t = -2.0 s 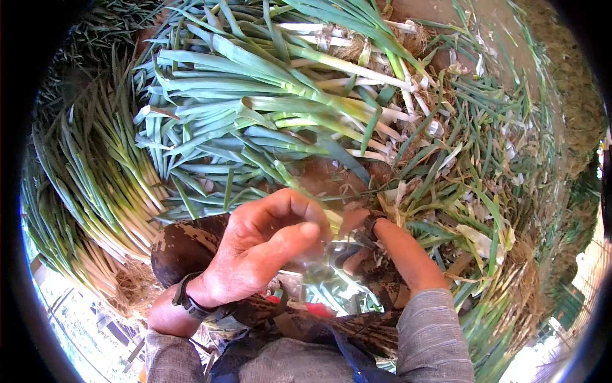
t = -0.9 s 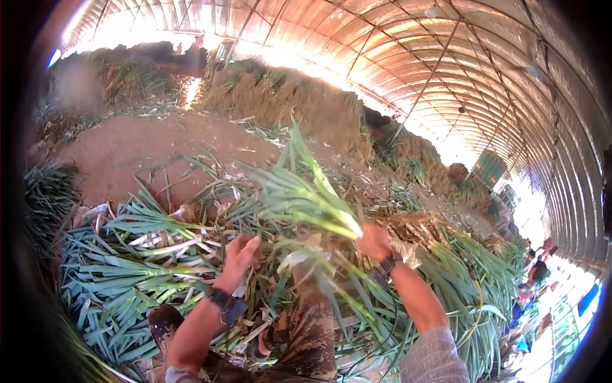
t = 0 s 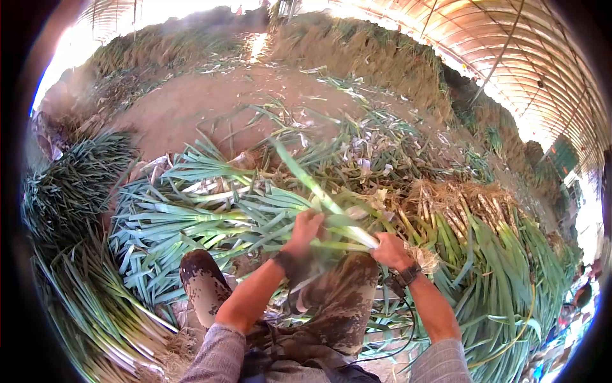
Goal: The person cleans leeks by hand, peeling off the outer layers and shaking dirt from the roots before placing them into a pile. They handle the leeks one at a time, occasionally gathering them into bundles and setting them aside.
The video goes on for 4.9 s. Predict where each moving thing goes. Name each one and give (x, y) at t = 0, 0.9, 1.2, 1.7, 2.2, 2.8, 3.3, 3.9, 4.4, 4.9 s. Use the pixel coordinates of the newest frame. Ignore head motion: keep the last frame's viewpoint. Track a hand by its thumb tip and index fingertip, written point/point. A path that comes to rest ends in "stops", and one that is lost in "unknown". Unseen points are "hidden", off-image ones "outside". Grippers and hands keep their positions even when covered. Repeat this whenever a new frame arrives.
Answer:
bunch of leeks: (327, 222) (332, 217) (290, 206) (230, 222) (209, 205) (208, 201) (216, 205) (195, 207) stops
left hand: (322, 211)/(325, 216) (314, 210)/(330, 213) (278, 188)/(292, 192) (229, 205)/(237, 211) (193, 192)/(214, 188) (204, 194)/(217, 193) (217, 199)/(226, 199) (177, 186)/(185, 186) (194, 188)/(202, 194) (184, 183)/(191, 188)
right hand: (373, 246)/(373, 241) (358, 252)/(360, 250) (300, 246)/(297, 240) (290, 205)/(283, 211) (259, 221)/(259, 239) (217, 207)/(225, 202) (230, 213)/(235, 209) (316, 204)/(318, 184) (236, 241)/(239, 238) (306, 212)/(311, 207)

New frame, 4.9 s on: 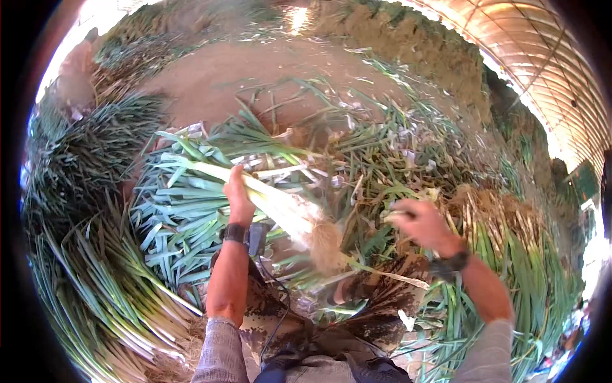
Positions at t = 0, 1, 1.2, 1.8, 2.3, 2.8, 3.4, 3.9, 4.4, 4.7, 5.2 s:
bunch of leeks: (251, 190) (250, 186) (245, 190) (257, 187) (234, 190) (277, 238) (166, 252) (98, 331) (101, 324) (107, 311) hidden
left hand: (238, 162)/(245, 168) (229, 165)/(237, 167) (231, 164)/(241, 168) (264, 170)/(263, 180) (243, 173)/(251, 181) (296, 275)/(266, 233) (217, 316)/(198, 290) (132, 349)/(129, 355) (131, 336)/(122, 344) (136, 297)/(137, 298) (187, 225)/(195, 223)
right hand: (394, 217)/(394, 211) (284, 237)/(273, 225) (314, 258)/(304, 256) (354, 228)/(360, 200) (399, 242)/(396, 217) (282, 248)/(277, 234) (194, 268)/(177, 227) (325, 253)/(325, 247) (349, 247)/(346, 242) (371, 227)/(368, 221) (339, 281)/(335, 274)

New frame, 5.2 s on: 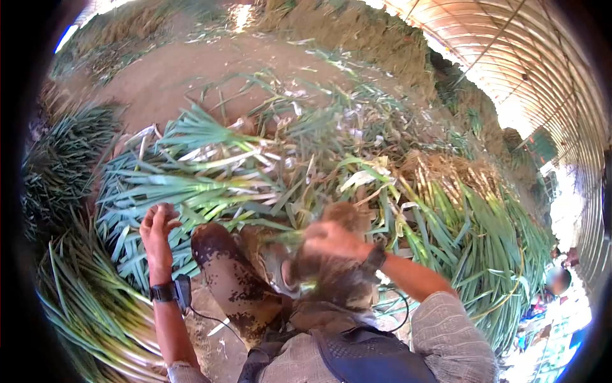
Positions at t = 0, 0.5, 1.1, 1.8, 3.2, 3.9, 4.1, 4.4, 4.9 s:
bunch of leeks: (244, 146) (244, 146) (244, 146) (244, 146) (238, 119) (306, 30) (310, 48) (220, 132) (193, 148)
pale leek peelings: (363, 175) (371, 175) (376, 170) (358, 171) (363, 175) stops
left hand: (159, 206)/(165, 204) (175, 203)/(182, 205) (301, 166)/(302, 170) (230, 138)/(238, 139) (265, 162)/(268, 165) (248, 194)/(247, 184) (250, 148)/(244, 141) (236, 133)/(235, 132) (192, 132)/(202, 138)
right hand: (310, 239)/(305, 235) (408, 207)/(408, 204) (429, 203)/(434, 201) (362, 168)/(368, 172) (252, 134)/(255, 123) (291, 58)/(295, 45) (298, 72)/(301, 53) (237, 149)/(238, 126) (238, 205)/(235, 183)

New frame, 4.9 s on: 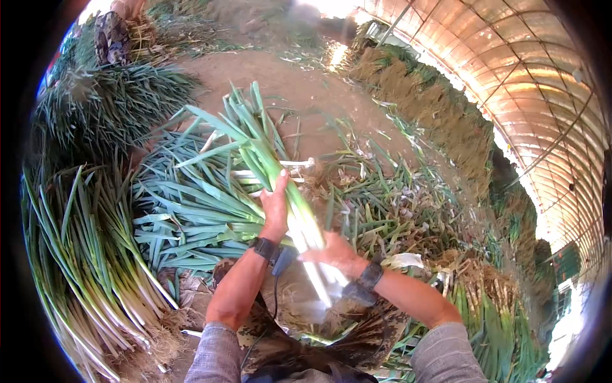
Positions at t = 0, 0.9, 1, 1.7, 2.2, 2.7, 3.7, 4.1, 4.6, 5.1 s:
bunch of leeks: (282, 187) (286, 204) (281, 196) (263, 218) (277, 221) (290, 212) (235, 188) (263, 193) (262, 196) (276, 196)
left hand: (283, 168)/(288, 176) (292, 205)/(293, 204) (289, 198)/(286, 198) (278, 225)/(273, 226) (275, 211)/(286, 218) (295, 211)/(299, 213) (234, 170)/(236, 173) (259, 170)/(263, 172) (261, 176)/(265, 179) (265, 181)/(266, 178)
right hand: (302, 256)/(302, 233) (306, 251)/(305, 240) (308, 247)/(308, 234) (316, 218)/(319, 210) (303, 255)/(299, 235) (314, 232)/(316, 227) (417, 246)/(420, 238) (306, 243)/(303, 233) (366, 272)/(364, 256) (316, 249)/(317, 250)

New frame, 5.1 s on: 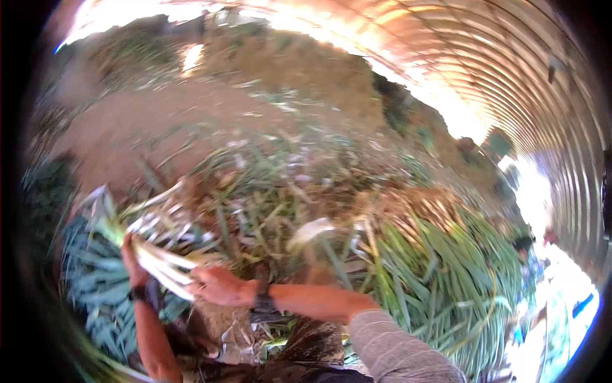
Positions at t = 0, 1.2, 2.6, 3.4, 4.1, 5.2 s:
bunch of leeks: (139, 249) (155, 247) hidden hidden hidden hidden
bunch of leeks: hidden hidden (140, 271) (152, 260) (159, 271) (108, 292)
left hand: (133, 235)/(133, 231) (151, 232)/(160, 234) unknown
right hand: (189, 283)/(195, 281) (289, 284)/(291, 275) (229, 292)/(227, 286) (204, 266)/(200, 251) (207, 287)/(205, 277) (245, 177)/(229, 168)

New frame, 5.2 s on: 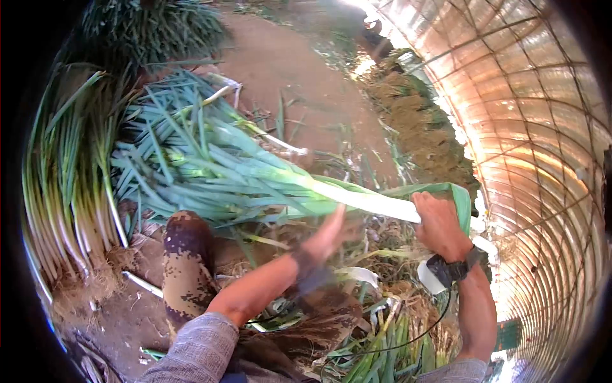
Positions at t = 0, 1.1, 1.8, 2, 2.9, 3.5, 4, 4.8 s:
bunch of leeks: (306, 184) (275, 199) (264, 209) (265, 203) (244, 160) (253, 161) (254, 165) (259, 170)
left hand: (343, 195)/(356, 206) (224, 194)/(237, 205) (255, 194)/(256, 204) (269, 194)/(267, 202) (252, 139)/(254, 146) (256, 144)/(251, 144) (266, 146)/(262, 154) (265, 147)/(264, 154)
right hand: (419, 216)/(418, 203) (285, 236)/(286, 233) (287, 261)/(288, 248) (285, 271)/(288, 250) (281, 268)/(277, 263) (290, 235)/(288, 219) (341, 288)/(338, 273) (286, 313)/(294, 312)

